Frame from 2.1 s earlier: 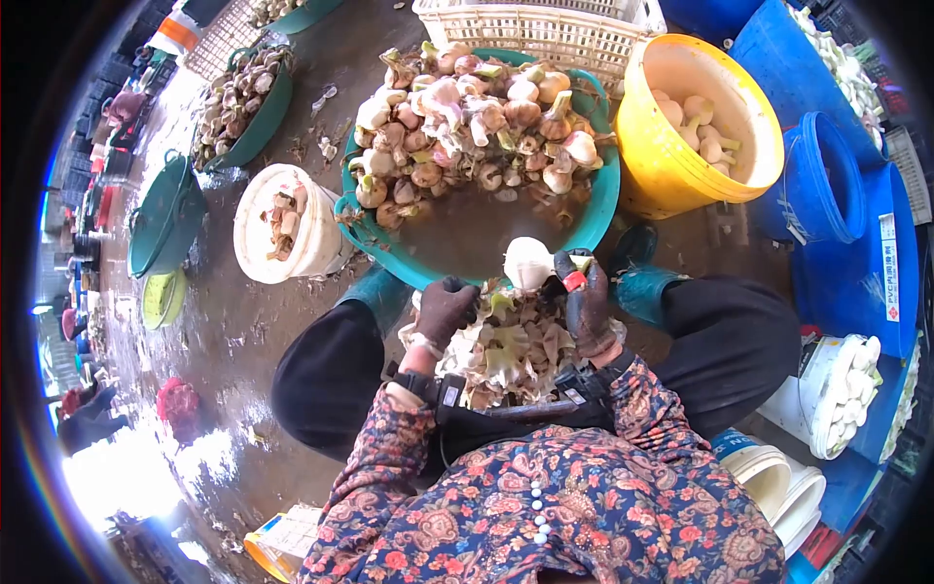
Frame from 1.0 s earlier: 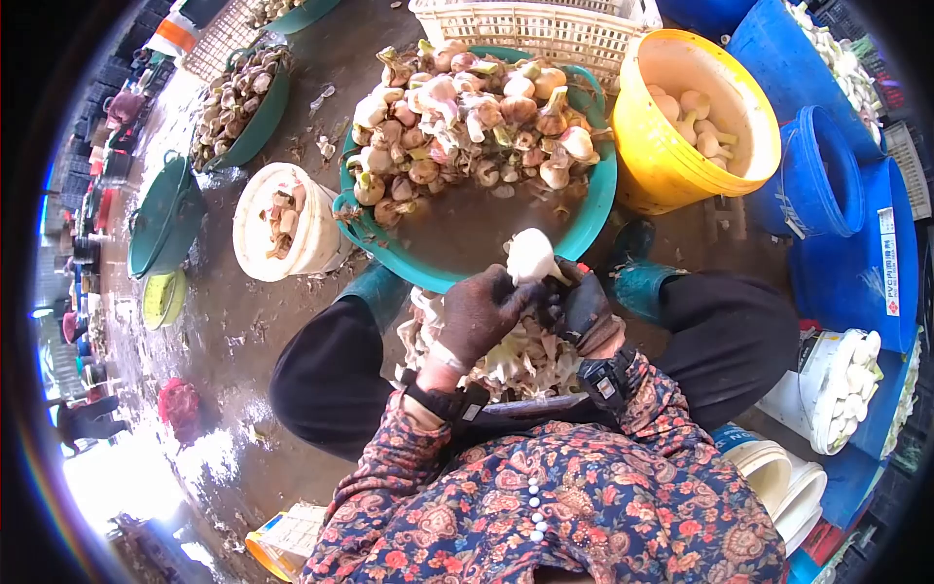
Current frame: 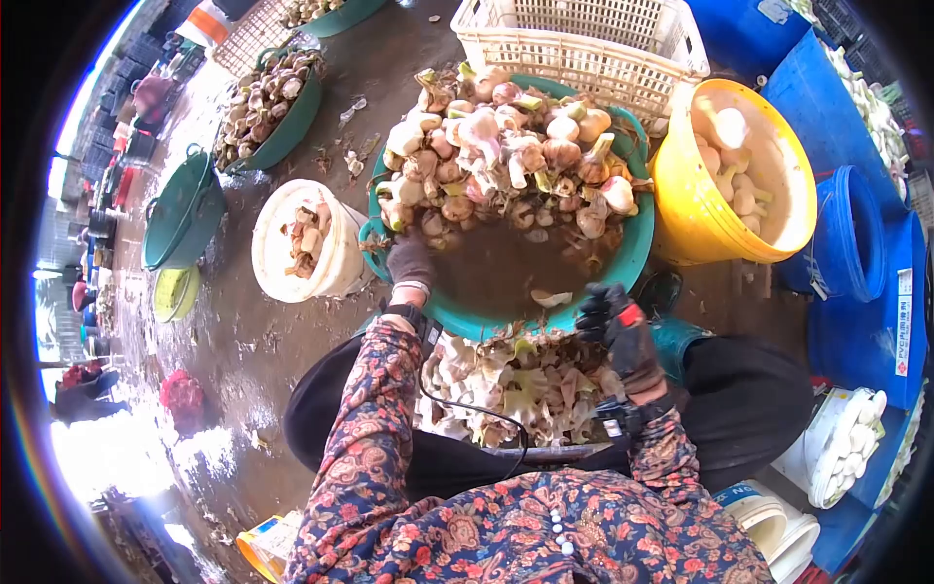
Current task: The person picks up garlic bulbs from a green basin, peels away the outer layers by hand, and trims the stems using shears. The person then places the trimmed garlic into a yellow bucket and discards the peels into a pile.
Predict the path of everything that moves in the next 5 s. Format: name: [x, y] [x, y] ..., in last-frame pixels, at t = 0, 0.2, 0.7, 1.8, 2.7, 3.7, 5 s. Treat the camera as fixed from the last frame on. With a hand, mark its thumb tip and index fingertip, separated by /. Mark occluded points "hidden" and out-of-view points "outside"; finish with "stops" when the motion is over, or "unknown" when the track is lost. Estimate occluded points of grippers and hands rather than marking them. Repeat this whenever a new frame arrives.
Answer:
small knife with red band: [628, 314] [582, 328] [563, 345] [583, 355] [693, 304] [559, 340] [538, 373]
garlic bulb: [445, 273] [468, 291] [544, 351] [542, 345] [659, 247] hidden hidden
left hand: [428, 255]/[409, 227] [441, 259]/[418, 234] [560, 376]/[542, 335] [516, 332]/[517, 314] [457, 308]/[436, 276] [547, 373]/[538, 320] [513, 350]/[510, 326]
right hand: [623, 286]/[592, 288] [568, 308]/[555, 315] [553, 336]/[561, 337] [560, 351]/[549, 315] [696, 281]/[657, 272] [550, 327]/[555, 337] [529, 360]/[528, 329]

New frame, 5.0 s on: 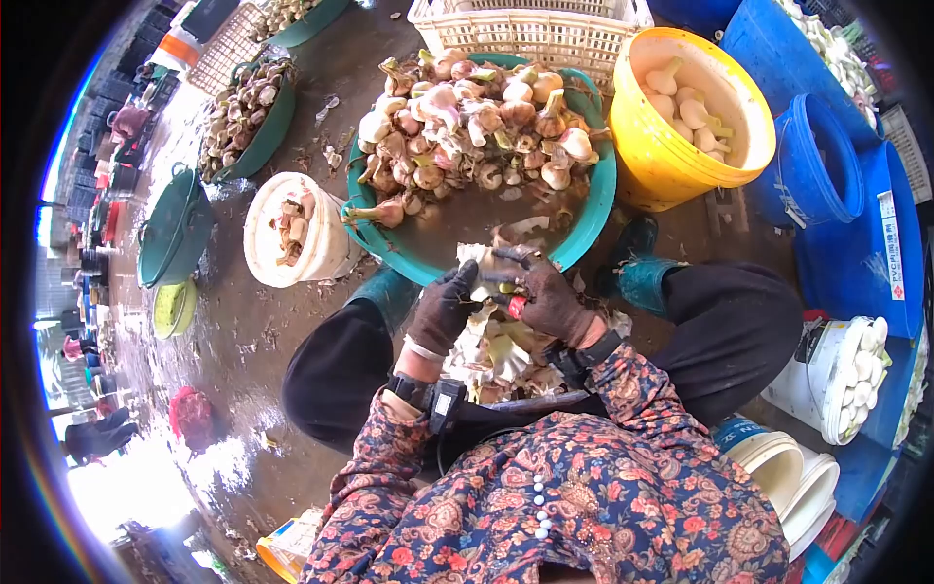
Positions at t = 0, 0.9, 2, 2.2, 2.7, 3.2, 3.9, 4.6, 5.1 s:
small knife with red band: [512, 305] [623, 220] [527, 264] [527, 267] [545, 255] [529, 261] [505, 299] [545, 255] [554, 231]
garlic bulb: [493, 280] [578, 209] hidden hidden hidden hidden hidden hidden hidden
garlic bulb: [387, 213] [387, 213] [504, 270] [500, 272] [521, 266] [516, 280] [489, 279] [511, 265] [509, 221]
left hand: [486, 286]/[482, 266] [446, 249]/[450, 254] [518, 286]/[497, 255] [516, 292]/[491, 255] [527, 278]/[499, 239] [507, 286]/[508, 277] [470, 273]/[471, 261] [460, 285]/[452, 273] [432, 200]/[414, 197]
right hand: [503, 294]/[497, 264] [616, 203]/[582, 200] [518, 252]/[528, 262] [518, 253]/[522, 263] [540, 233]/[513, 257] [514, 251]/[509, 258] [494, 285]/[487, 266] [536, 244]/[522, 255] [551, 212]/[530, 214]

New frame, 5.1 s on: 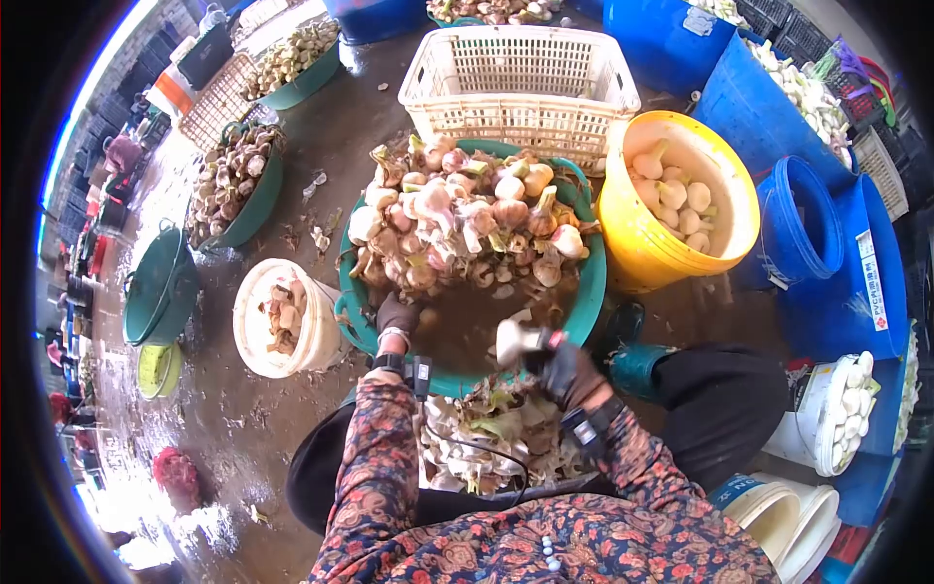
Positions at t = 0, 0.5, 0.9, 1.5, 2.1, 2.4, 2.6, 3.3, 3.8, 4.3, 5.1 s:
small knife with red band: [552, 339] [526, 363] [542, 393] [537, 387] [516, 417] [568, 363] [571, 360] [538, 357] [549, 368] [547, 369] [525, 393]
garlic bulb: hidden [510, 390] [510, 402] [513, 399] [497, 393] [539, 372] [545, 371] hidden hidden hidden hidden
garlic bulb: hidden [478, 391] [478, 391] [478, 391] [478, 391] [478, 391] [478, 391] [519, 359] [515, 393] [538, 405] [506, 398]
left hand: [426, 300]/[407, 294] [521, 412]/[517, 356] [523, 426]/[512, 379] [513, 409]/[512, 388] [479, 390]/[480, 371] [486, 437]/[484, 440] [461, 470]/[470, 457] [522, 366]/[514, 342] [508, 387]/[510, 363] [520, 412]/[517, 385] [480, 375]/[488, 371]
right hand: [549, 322]/[527, 322] [515, 359]/[523, 365] [526, 386]/[530, 388] [510, 390]/[512, 403] [509, 411]/[502, 391] [557, 352]/[536, 355] [564, 346]/[539, 351] [536, 352]/[541, 353] [538, 357]/[527, 356] [531, 356]/[503, 388] [508, 381]/[504, 368]

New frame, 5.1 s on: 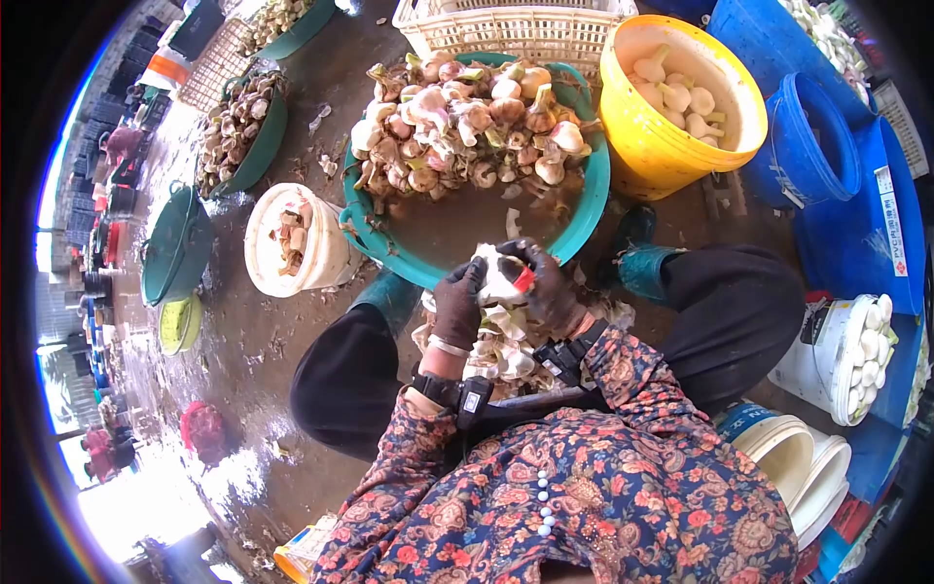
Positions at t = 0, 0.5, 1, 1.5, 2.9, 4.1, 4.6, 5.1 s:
small knife with red band: [521, 277] [497, 307] [544, 253] [553, 246] [545, 265] [555, 240] [534, 260] [531, 265]
garlic bulb: [498, 277] [477, 282] [513, 257] [514, 244] [493, 267] hidden hidden hidden
garlic bulb: hidden hidden hidden hidden hidden [520, 248] [487, 270] [522, 286]
left hand: [477, 263]/[487, 261] [453, 261]/[468, 265] [459, 290]/[456, 278] [496, 263]/[486, 261] [471, 260]/[472, 258] [539, 261]/[524, 229] [502, 276]/[498, 265] [508, 294]/[507, 278]
right hand: [502, 263]/[499, 252] [491, 304]/[475, 286] [536, 235]/[522, 243] [544, 234]/[526, 246] [523, 254]/[517, 269] [541, 225]/[542, 242] [518, 261]/[508, 267] [519, 281]/[505, 275]

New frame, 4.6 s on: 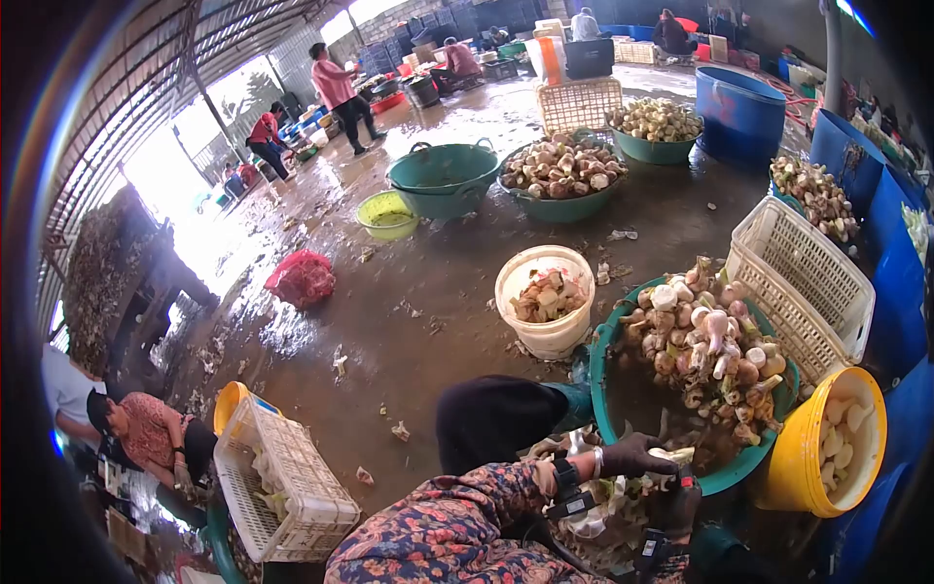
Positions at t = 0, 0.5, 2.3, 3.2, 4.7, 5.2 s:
small knife with red band: [686, 479] [681, 480] [695, 484] [689, 479] [747, 484] [689, 475]
garlic bulb: [664, 460] [663, 486] [675, 469] [673, 455] hidden hidden
left hand: [673, 472]/[667, 462] [651, 483]/[659, 473] [644, 448]/[643, 462] [660, 455]/[657, 457] [670, 471]/[675, 461] [677, 480]/[686, 456]
right hand: [679, 471]/[668, 468] [666, 482]/[661, 471] [692, 476]/[685, 465] [696, 466]/[687, 457] [755, 470]/[739, 465] [695, 458]/[674, 461]

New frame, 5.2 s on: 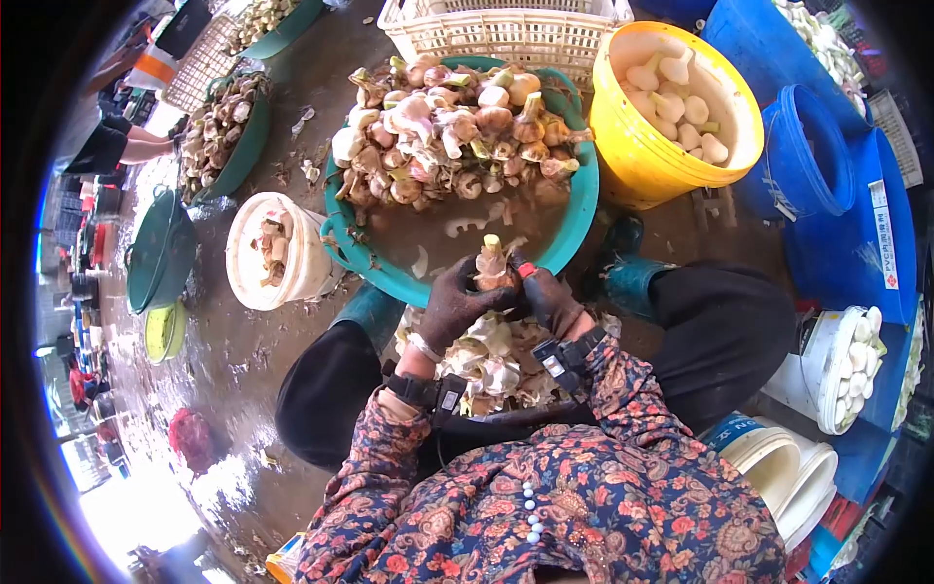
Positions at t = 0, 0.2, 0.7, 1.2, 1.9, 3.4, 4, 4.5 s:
small knife with red band: [524, 269] [507, 286] [519, 288] [505, 306] [527, 275] [599, 217] [545, 250] [527, 283]
garlic bulb: [492, 273] [484, 298] [482, 297] [478, 300] [485, 291] hidden hidden hidden
garlic bulb: [552, 191] [552, 191] [552, 191] [552, 191] [552, 191] hidden [503, 251] [484, 292]
left hand: [509, 294]/[498, 260] [503, 313]/[482, 272] [477, 312]/[479, 284] [470, 289]/[471, 283] [444, 295]/[453, 279] [579, 160]/[549, 158] [524, 273]/[505, 229] [502, 321]/[488, 276]
right hand: [511, 250]/[495, 270] [493, 278]/[509, 280] [514, 287]/[484, 288] [479, 304]/[470, 288] [504, 269]/[494, 268] [600, 194]/[583, 201] [530, 233]/[533, 256] [510, 270]/[514, 288]

